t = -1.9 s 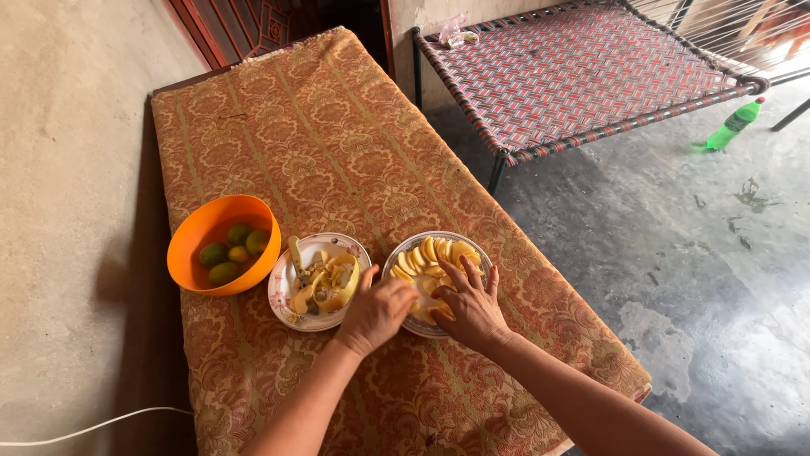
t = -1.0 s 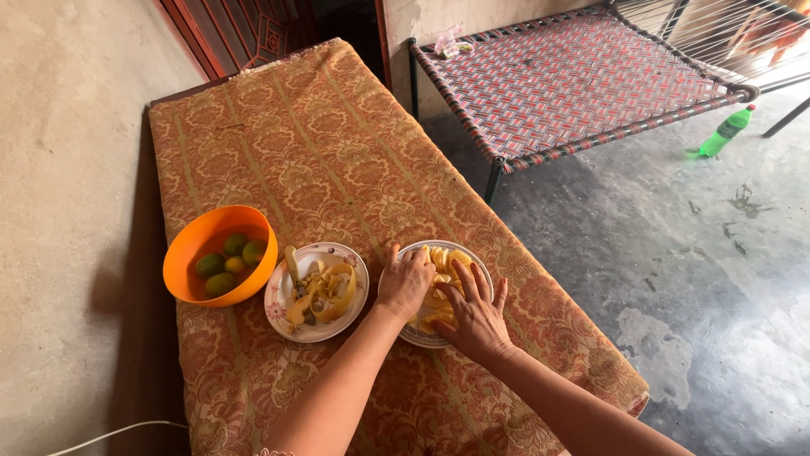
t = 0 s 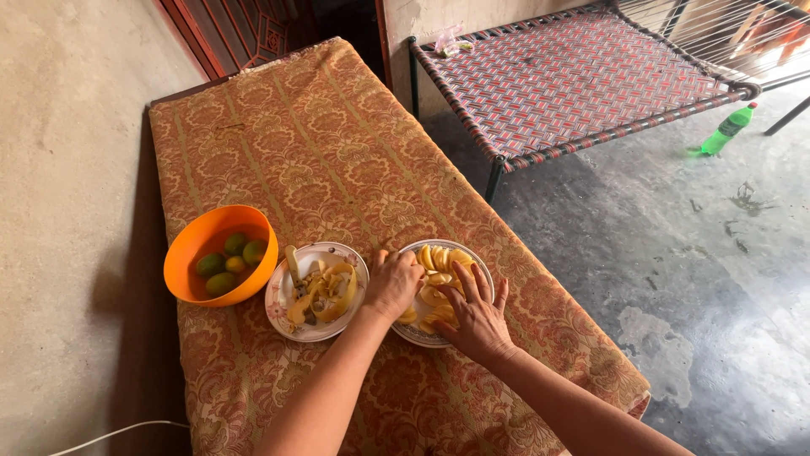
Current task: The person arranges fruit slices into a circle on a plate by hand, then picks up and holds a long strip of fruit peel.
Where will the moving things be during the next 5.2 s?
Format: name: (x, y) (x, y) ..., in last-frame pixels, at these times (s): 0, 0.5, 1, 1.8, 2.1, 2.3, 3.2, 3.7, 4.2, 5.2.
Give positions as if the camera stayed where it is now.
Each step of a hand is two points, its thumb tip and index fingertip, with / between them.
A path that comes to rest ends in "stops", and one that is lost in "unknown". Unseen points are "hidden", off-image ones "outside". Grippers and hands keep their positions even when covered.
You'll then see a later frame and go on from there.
left hand: (413, 276)/(411, 280) (415, 276)/(418, 278) (418, 294)/(414, 285) (416, 323)/(420, 322) (415, 320)/(418, 319) (412, 321)/(413, 323) (404, 296)/(401, 291) (427, 286)/(424, 292) (422, 284)/(419, 288) (421, 285)/(411, 288)
right hand: (434, 325)/(442, 283) (434, 325)/(439, 283) (417, 335)/(421, 301) (429, 324)/(434, 304) (430, 324)/(431, 303) (431, 329)/(430, 304) (510, 297)/(512, 273) stops

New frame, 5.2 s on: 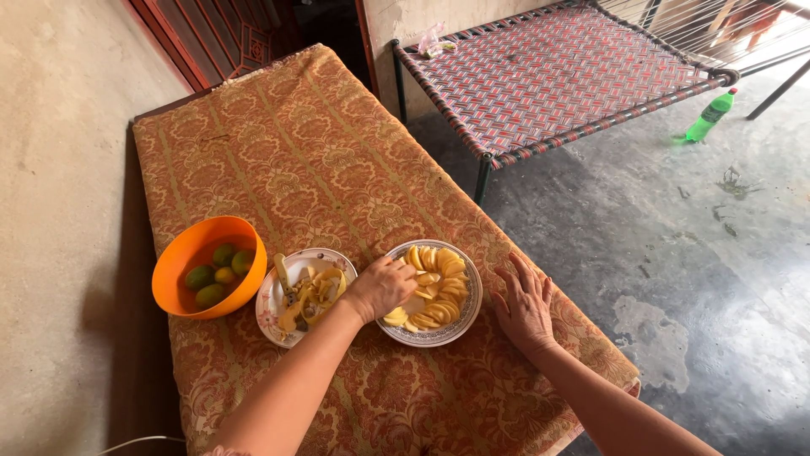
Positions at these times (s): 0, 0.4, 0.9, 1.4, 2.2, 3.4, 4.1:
left hand: (411, 285)/(402, 289) (396, 287)/(396, 284) (403, 316)/(392, 317) (407, 322)/(394, 327) (405, 281)/(400, 279) (399, 313)/(388, 311) (387, 288)/(385, 285)

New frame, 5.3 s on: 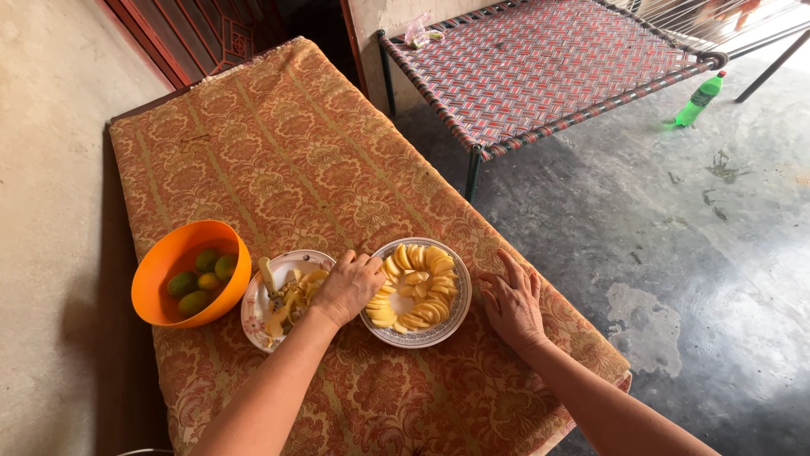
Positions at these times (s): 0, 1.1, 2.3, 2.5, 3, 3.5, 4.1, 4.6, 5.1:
pale yellow fruit slice: (416, 276) hidden (403, 299) (402, 303) (423, 303) (442, 304) (460, 296) (468, 291) (477, 284)
pale yellow fruit slice: hidden hidden (386, 300) (386, 306) (415, 307) (409, 304) (396, 295) (422, 294) (449, 293)
left hand: (363, 274)/(363, 280) (422, 276)/(415, 280) (400, 301)/(395, 291) (401, 307)/(399, 294) (431, 305)/(423, 291) (411, 309)/(417, 298) (399, 297)/(402, 286) (468, 280)/(467, 273) (446, 295)/(444, 286)
right hand: (486, 292)/(483, 274) (485, 294)/(482, 277) (486, 295)/(482, 277) (485, 295)/(483, 276) (438, 303)/(428, 299) (453, 297)/(440, 296) (464, 292)/(457, 281) (475, 288)/(470, 276) (486, 281)/(477, 265)

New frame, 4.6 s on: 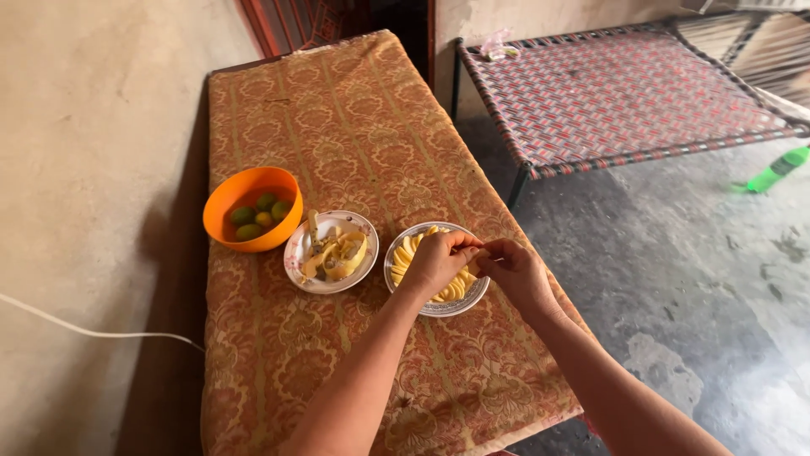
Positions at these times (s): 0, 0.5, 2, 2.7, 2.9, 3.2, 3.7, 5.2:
pale yellow fruit slice: (476, 263) (486, 260) (459, 272) stops
pale yellow fruit slice: (436, 259) (460, 263) (420, 281) (411, 278) (412, 276) hidden hidden hidden
left hand: (477, 253)/(479, 248) (457, 265)/(457, 257) (420, 286)/(414, 282) (408, 281)/(402, 281) (409, 275)/(405, 271) (420, 266)/(413, 267) (420, 267)/(415, 271) (418, 261)/(423, 257)
right hand: (482, 262)/(482, 252) (494, 258)/(490, 244) (468, 276)/(475, 268) (483, 272)/(488, 259) (483, 271)/(488, 258) (483, 271)/(489, 257) (482, 271)/(488, 257) (486, 267)/(492, 249)

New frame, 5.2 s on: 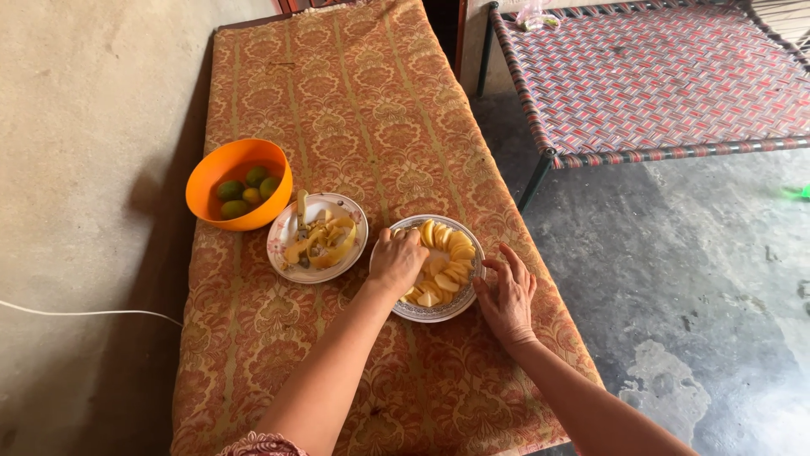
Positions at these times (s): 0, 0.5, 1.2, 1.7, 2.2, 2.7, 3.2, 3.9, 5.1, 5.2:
small yellow fruit slice: hidden hidden (419, 260) (414, 261) (405, 275) (401, 278) hidden hidden hidden hidden
left hand: (407, 262)/(412, 258) (406, 263)/(407, 265) (409, 265)/(400, 259) (407, 268)/(393, 269) (403, 282)/(384, 280) (395, 278)/(373, 277) (411, 244)/(404, 250) (411, 254)/(413, 248) (384, 257)/(387, 254) (385, 257)/(387, 256)

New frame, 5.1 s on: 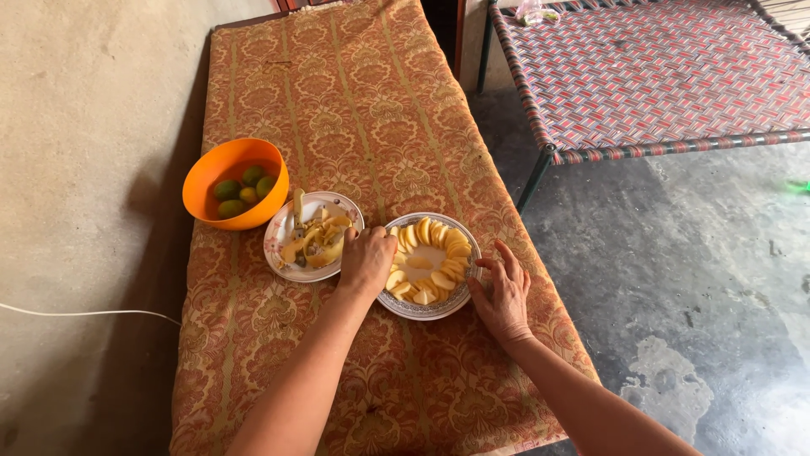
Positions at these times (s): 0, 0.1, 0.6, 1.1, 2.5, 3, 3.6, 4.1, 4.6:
thin yellow fruit slice: (419, 262) (419, 262) (419, 262) (419, 262) (442, 250) hidden hidden hidden hidden
left hand: (380, 254)/(383, 251) (381, 254)/(383, 254) (378, 255)/(383, 252) (401, 254)/(403, 249) (437, 248)/(430, 246) (455, 256)/(451, 251) (379, 228)/(384, 217) (366, 272)/(366, 269) (397, 296)/(389, 294)

